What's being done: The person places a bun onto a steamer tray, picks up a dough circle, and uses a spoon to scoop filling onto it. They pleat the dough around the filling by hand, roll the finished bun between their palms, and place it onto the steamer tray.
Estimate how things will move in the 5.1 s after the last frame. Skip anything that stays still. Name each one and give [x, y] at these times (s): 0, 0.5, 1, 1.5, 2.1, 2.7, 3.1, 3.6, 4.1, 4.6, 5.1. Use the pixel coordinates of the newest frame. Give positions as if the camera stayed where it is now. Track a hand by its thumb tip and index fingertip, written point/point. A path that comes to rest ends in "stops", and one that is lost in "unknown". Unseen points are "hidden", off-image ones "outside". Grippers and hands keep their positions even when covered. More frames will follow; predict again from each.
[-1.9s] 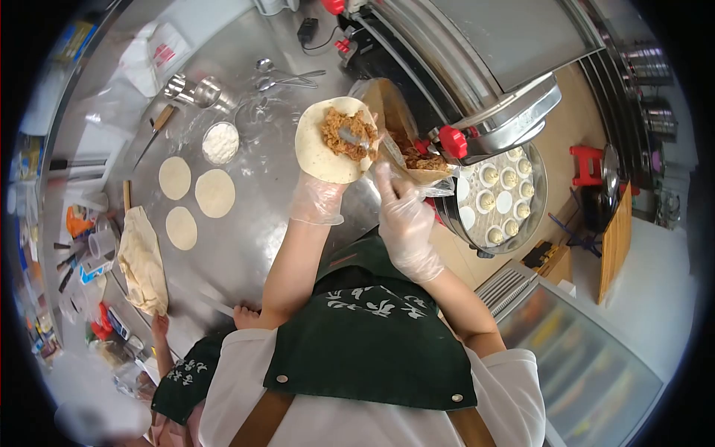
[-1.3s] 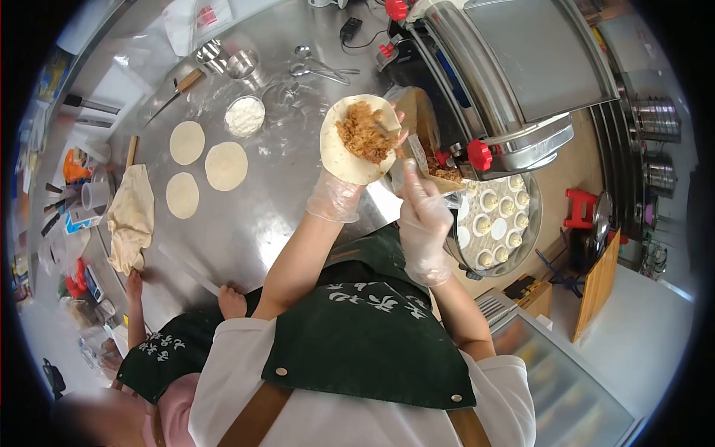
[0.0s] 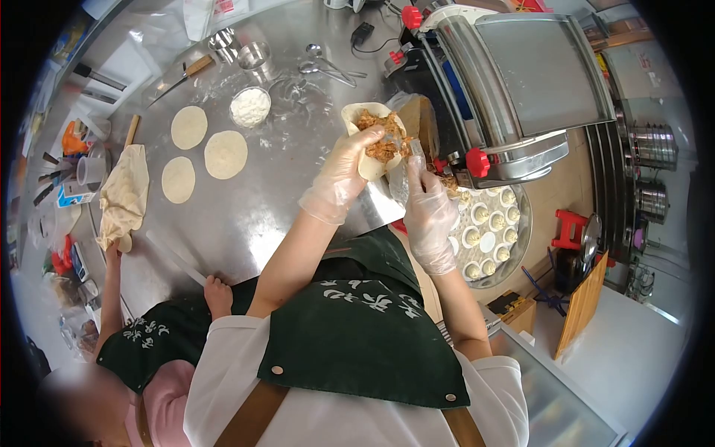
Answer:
dough wrapper with filling (pleated bun): [374, 139] [371, 135] [370, 138] [369, 135] [367, 132] [363, 131] [371, 136] [364, 134] [365, 130] [361, 124] [367, 129]
metal filling spoon: [406, 148] [402, 140] [393, 144] [391, 138] [397, 127] [400, 141] [394, 127] [407, 134] [397, 153] [377, 140] [399, 129]
left hand: [376, 123]/[385, 115] [378, 127]/[380, 112] [374, 130]/[375, 119] [373, 127]/[377, 114] [361, 128]/[375, 106] [340, 108]/[366, 100] [324, 104]/[375, 102] [309, 106]/[369, 103] [313, 107]/[370, 101] [327, 111]/[364, 102] [304, 103]/[371, 97]
right hand: [417, 184]/[415, 158] [416, 180]/[419, 155] [409, 179]/[407, 155] [404, 171]/[401, 145] [416, 151]/[406, 152] [414, 177]/[409, 172] [419, 167]/[415, 143] [426, 171]/[422, 153] [418, 191]/[415, 162] [378, 187]/[388, 157] [426, 179]/[421, 152]

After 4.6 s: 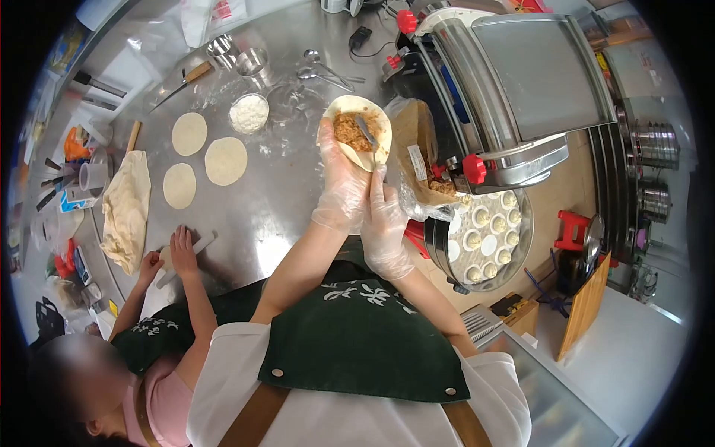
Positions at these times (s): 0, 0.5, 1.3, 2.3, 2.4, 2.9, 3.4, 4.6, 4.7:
dough wrapper with filling (pleated bun): [356, 132] [363, 137] [374, 140] [366, 138] [368, 137] [367, 143] [373, 144] [378, 158] [380, 158]
metal filling spoon: [372, 148] [394, 137] [387, 148] [396, 160] [394, 165] [396, 158] [401, 140] hidden hidden
left hand: [322, 120]/[359, 109] [299, 112]/[366, 104] [310, 110]/[378, 108] [317, 110]/[368, 105] [314, 109]/[367, 105] [321, 112]/[375, 112] [326, 112]/[381, 111] [355, 140]/[377, 132] [355, 138]/[381, 130]
right hand: [374, 194]/[383, 165] [422, 186]/[416, 160] [428, 181]/[414, 163] [420, 200]/[416, 176] [419, 199]/[414, 176] [429, 185]/[420, 168] [424, 173]/[419, 153] [395, 200]/[407, 189] [398, 198]/[412, 184]

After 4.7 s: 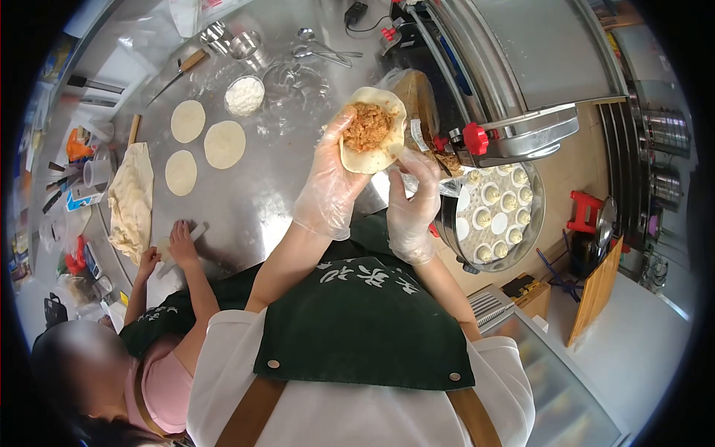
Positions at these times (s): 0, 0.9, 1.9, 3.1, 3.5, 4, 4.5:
dough wrapper with filling (pleated bun): [371, 130] [375, 133] [371, 133] [379, 132] [376, 136] [377, 143] [376, 147]
left hand: [343, 109]/[372, 101] [351, 114]/[372, 107] [347, 112]/[369, 103] [357, 116]/[379, 101] [370, 129]/[386, 113] [375, 139]/[387, 114] [378, 145]/[388, 121]
right hand: [393, 171]/[406, 155] [384, 169]/[397, 158] [542, 168]/[561, 147] [407, 162]/[410, 149] [407, 162]/[414, 150] [412, 171]/[414, 148] [414, 173]/[417, 147]

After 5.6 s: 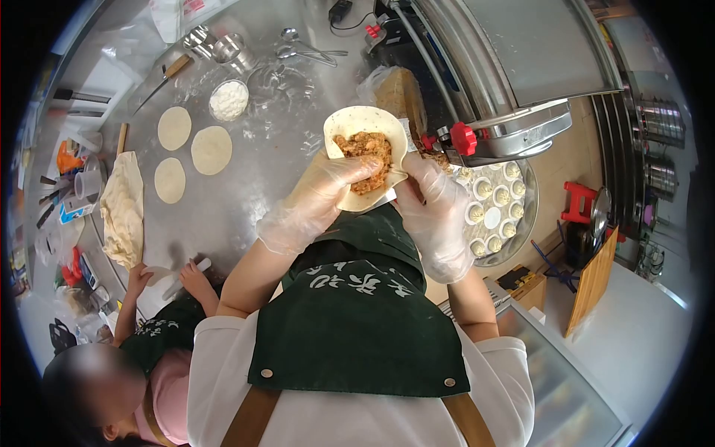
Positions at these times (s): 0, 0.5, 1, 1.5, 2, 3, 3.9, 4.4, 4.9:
dough wrapper with filling (pleated bun): [365, 156] [369, 154] [363, 152] [359, 154] [360, 155] [341, 149] [350, 154] [360, 153] [354, 153]
left hand: [376, 162]/[381, 135] [384, 164]/[385, 135] [376, 164]/[378, 141] [370, 165]/[376, 134] [367, 163]/[382, 134] [354, 158]/[354, 118] [362, 158]/[376, 134] [362, 154]/[374, 127] [362, 152]/[362, 121]
right hand: [400, 177]/[403, 159] [394, 175]/[399, 136] [390, 171]/[392, 139] [381, 168]/[384, 140] [385, 175]/[384, 146] [374, 171]/[374, 153] [375, 173]/[373, 147] [371, 170]/[375, 145] [373, 168]/[374, 137]

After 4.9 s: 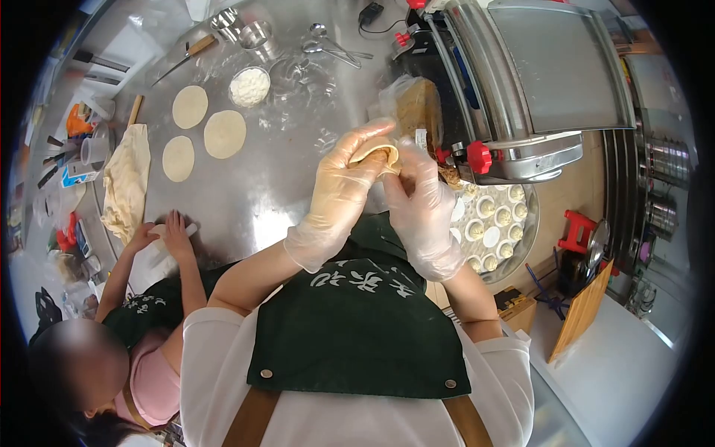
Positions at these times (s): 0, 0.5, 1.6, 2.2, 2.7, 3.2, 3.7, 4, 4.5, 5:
dough wrapper with filling (pleated bun): [375, 156] [381, 160] [386, 162] [386, 170] [392, 213] [432, 196] [456, 240] [471, 222] [427, 259] [381, 226]
left hand: [384, 156]/[388, 126] [388, 159]/[392, 115] [390, 166]/[399, 131] [349, 134]/[405, 140] [452, 160]/[445, 191] [393, 134]/[449, 152] [469, 175]/[481, 204] [446, 229]/[470, 180] [398, 197]/[461, 215] [327, 193]/[392, 189]
right hand: [391, 174]/[397, 144] [395, 174]/[400, 149] [391, 172]/[398, 154] [401, 183]/[410, 173] [426, 236]/[410, 231] [440, 212]/[447, 185] [468, 252]/[469, 238] [467, 233]/[489, 208] [430, 273]/[437, 262] [539, 192]/[557, 172]

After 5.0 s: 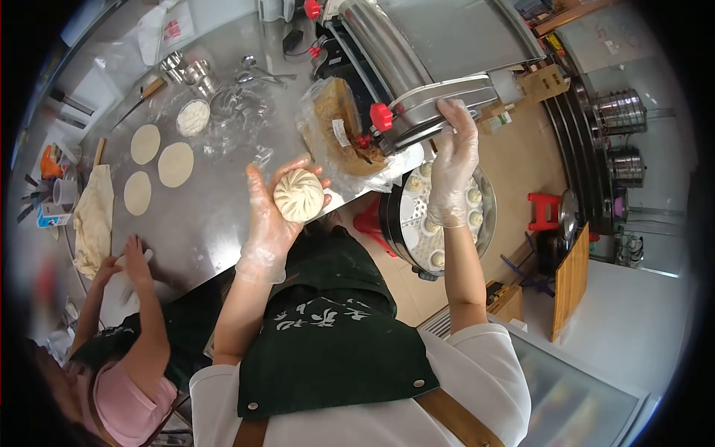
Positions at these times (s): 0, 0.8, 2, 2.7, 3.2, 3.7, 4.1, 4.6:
dough wrapper with filling (pleated bun): [298, 194] [282, 216] [260, 208] [255, 200] [256, 196] [262, 197] stops
left hand: [244, 168]/[303, 160] [226, 185]/[291, 170] [230, 217]/[231, 190] [242, 214]/[245, 184] [239, 218]/[244, 187] [247, 210]/[254, 188] [240, 210]/[256, 186] [248, 215]/[253, 189]
right hand: [447, 129]/[457, 103] [319, 229]/[300, 193] [260, 218]/[275, 183] [268, 203]/[278, 181] [276, 195]/[280, 172] [276, 192]/[276, 175] [281, 195]/[281, 178] [282, 195]/[279, 178]

